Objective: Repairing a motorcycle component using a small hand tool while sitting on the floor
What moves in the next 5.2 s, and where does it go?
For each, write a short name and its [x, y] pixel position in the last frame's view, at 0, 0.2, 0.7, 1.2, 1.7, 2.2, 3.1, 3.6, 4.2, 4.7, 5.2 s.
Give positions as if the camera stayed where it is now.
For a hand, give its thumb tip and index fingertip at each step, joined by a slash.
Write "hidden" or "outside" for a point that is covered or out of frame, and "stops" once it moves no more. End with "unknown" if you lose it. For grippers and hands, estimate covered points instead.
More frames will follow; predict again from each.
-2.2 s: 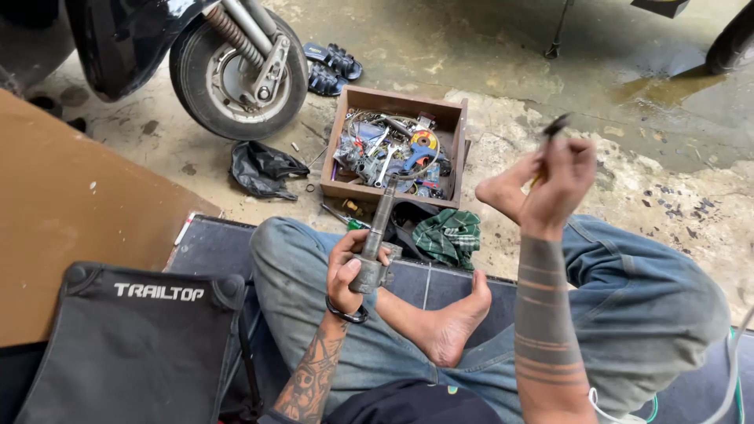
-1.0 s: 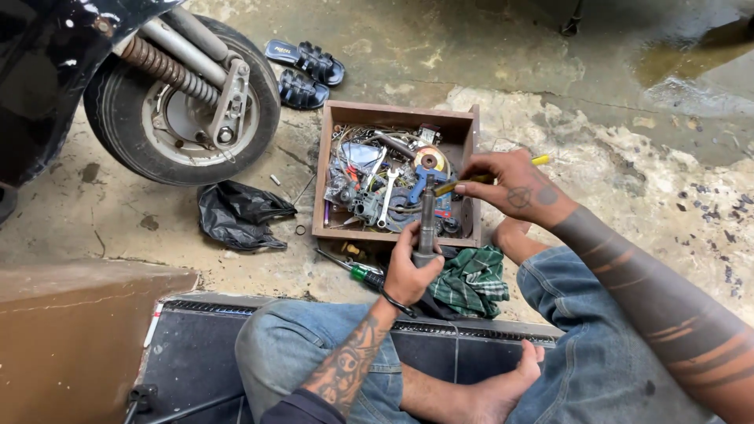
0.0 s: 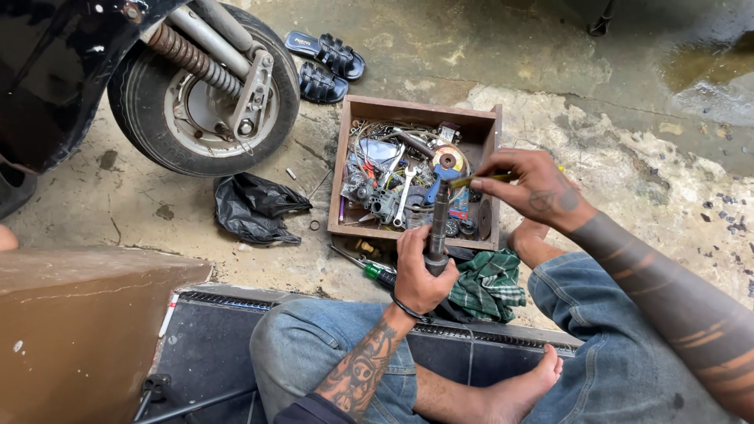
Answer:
grey metal suspension arm with axle: [436, 241] [433, 241] [433, 243] [431, 243] [429, 247] [440, 259] [437, 275] [453, 260] [430, 247] stops
yellow-handled wire brush: [501, 177] [512, 171] [492, 185] [498, 178] [509, 165] [494, 182] [488, 188] [498, 207] [529, 189] [508, 188] [511, 184]
left hand: [449, 263]/[433, 227] [446, 263]/[430, 227] [444, 262]/[430, 225] [441, 261]/[427, 224] [439, 264]/[426, 228] [450, 281]/[455, 238] [429, 254]/[457, 250] [453, 271]/[464, 249] [436, 252]/[441, 233] [444, 264]/[444, 243] [443, 269]/[443, 250]
right hand: [476, 180]/[474, 181] [480, 180]/[479, 176] [465, 188]/[464, 190] [470, 184]/[471, 184] [476, 177]/[478, 175] [469, 193]/[468, 188] [463, 205]/[461, 202] [475, 203]/[494, 222] [513, 184]/[519, 201] [481, 198]/[478, 204] [476, 207]/[478, 206]

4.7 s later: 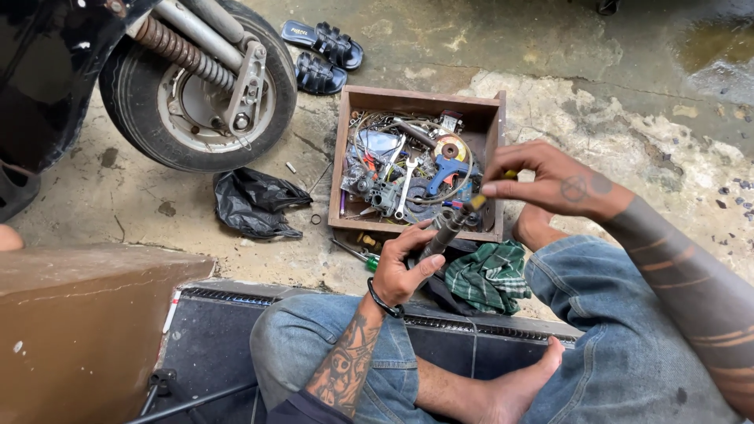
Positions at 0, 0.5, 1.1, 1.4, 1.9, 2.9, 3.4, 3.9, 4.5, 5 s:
yellow-handled wire brush: [507, 179] [509, 175] [519, 184] [514, 196] [522, 199] [541, 187] [543, 184] [544, 184] [538, 173] [536, 158]
right hand: [478, 190]/[476, 196] [473, 199]/[475, 198] [486, 195]/[480, 206] [489, 192]/[478, 199] [495, 191]/[534, 204] [495, 193]/[527, 201] [498, 198]/[509, 199] [497, 197]/[510, 198] [498, 192]/[501, 193] [491, 191]/[505, 184]

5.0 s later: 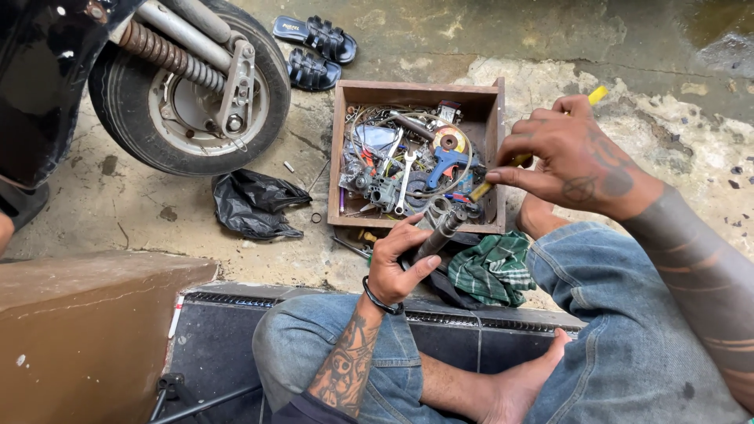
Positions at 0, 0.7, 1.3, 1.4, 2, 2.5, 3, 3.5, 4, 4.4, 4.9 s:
grey metal suspension arm with axle: [434, 236] [411, 223] [413, 236] [413, 235] [408, 234] stops
yellow-handled wire brush: [536, 146] [517, 184] [494, 232] [494, 232] [516, 221] [517, 221] [519, 218] [520, 211] [519, 215] [521, 217] [516, 208]
left hand: [437, 258]/[436, 238] [427, 248]/[424, 239] [437, 264]/[428, 251] [435, 263]/[428, 252] [435, 257]/[426, 251] [437, 256]/[429, 250] [437, 253]/[428, 245] [437, 251]/[430, 244] [435, 248]/[425, 239] stops
right hand: [490, 182]/[504, 175] [487, 176]/[500, 195] [458, 242]/[471, 247] [459, 243]/[487, 247] [465, 242]/[493, 244] [464, 243]/[493, 242] [466, 245]/[475, 234] [467, 247]/[484, 234] [463, 239]/[464, 224] [462, 236]/[469, 224] [462, 233]/[461, 216]

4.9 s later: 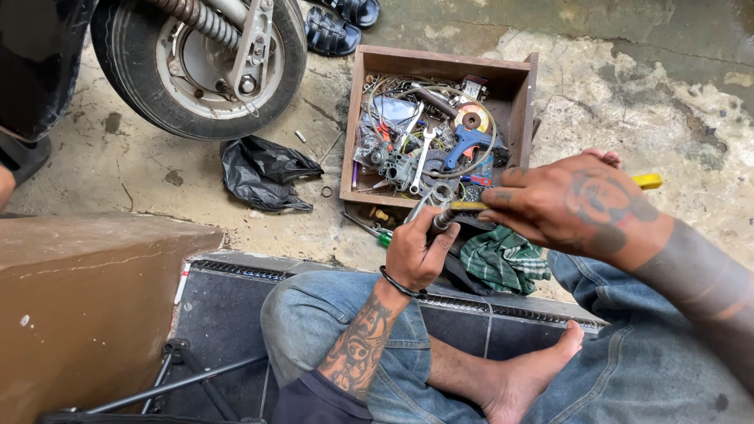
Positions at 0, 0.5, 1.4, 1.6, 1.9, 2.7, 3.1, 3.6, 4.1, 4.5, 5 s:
yellow-handled wire brush: [551, 194] [552, 198] [554, 164] [529, 168] [525, 165] [512, 183] [529, 159] [513, 165] [541, 123] [531, 135] [505, 145]
left hand: [455, 228]/[447, 220] [458, 230]/[453, 227] [443, 238]/[435, 236] [452, 244]/[441, 235] [451, 243]/[442, 233] [454, 238]/[444, 232] [449, 243]/[441, 234] [439, 254]/[432, 250] [437, 256]/[429, 252] [435, 256]/[428, 252] [418, 254]/[417, 247]
right hand: [490, 217]/[489, 198] [491, 219]/[489, 203] [529, 176]/[515, 163] [493, 200]/[475, 188] [473, 202]/[473, 192] [471, 220]/[477, 208] [477, 185]/[479, 178] [476, 195]/[478, 182] [494, 142]/[506, 136] [473, 166]/[483, 154] [459, 161]/[468, 153]

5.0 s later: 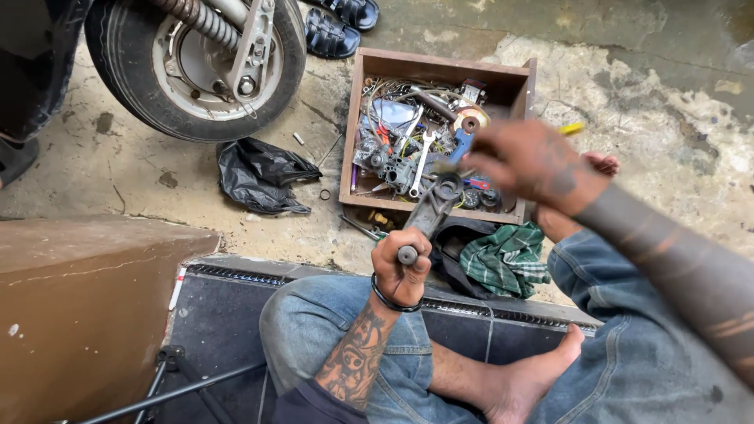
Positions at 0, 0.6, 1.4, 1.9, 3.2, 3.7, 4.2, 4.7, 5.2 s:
grey metal suspension arm with axle: [424, 221] [440, 242] [447, 238] [425, 222] [449, 238] [442, 231] stops
yellow-handled wire brush: [509, 150] [483, 173] [477, 160] [480, 193] [500, 170] [509, 159] [500, 177] [503, 179] [488, 190]
left hand: [425, 260]/[422, 253] [362, 231]/[393, 223] [413, 220]/[452, 187] [388, 218]/[417, 176] [418, 220]/[449, 192] [408, 218]/[443, 185] stops
right hand: [463, 166]/[472, 157] [453, 202]/[466, 190] [442, 179]/[449, 149] [449, 212]/[446, 206] [461, 199]/[466, 193] [469, 190]/[472, 178] [456, 195]/[461, 189] [458, 195]/[462, 188] [453, 191]/[456, 183]

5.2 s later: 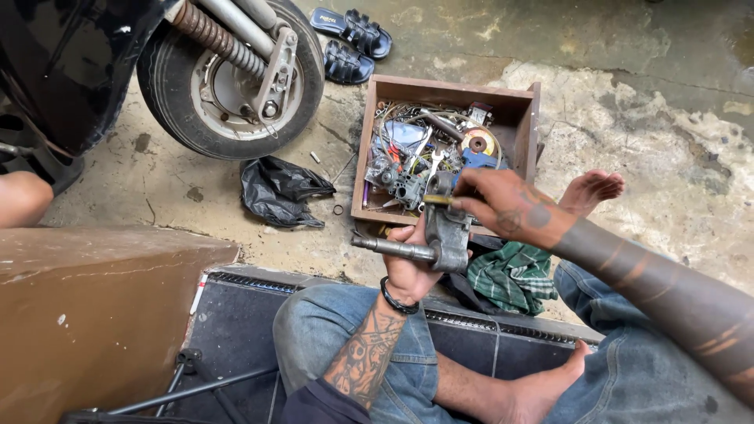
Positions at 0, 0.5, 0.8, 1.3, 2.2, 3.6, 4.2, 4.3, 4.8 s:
yellow-handled wire brush: [489, 204] [496, 187] [497, 191] [502, 185] [510, 180] [517, 174] [497, 190] [508, 187] [508, 189]
right hand: [455, 204]/[459, 197] [462, 189]/[465, 185] [456, 196]/[458, 193] [460, 192]/[468, 187] [466, 190]/[471, 186] [478, 193]/[479, 184] [458, 195]/[460, 196] [469, 197]/[472, 191] [466, 197]/[467, 196]

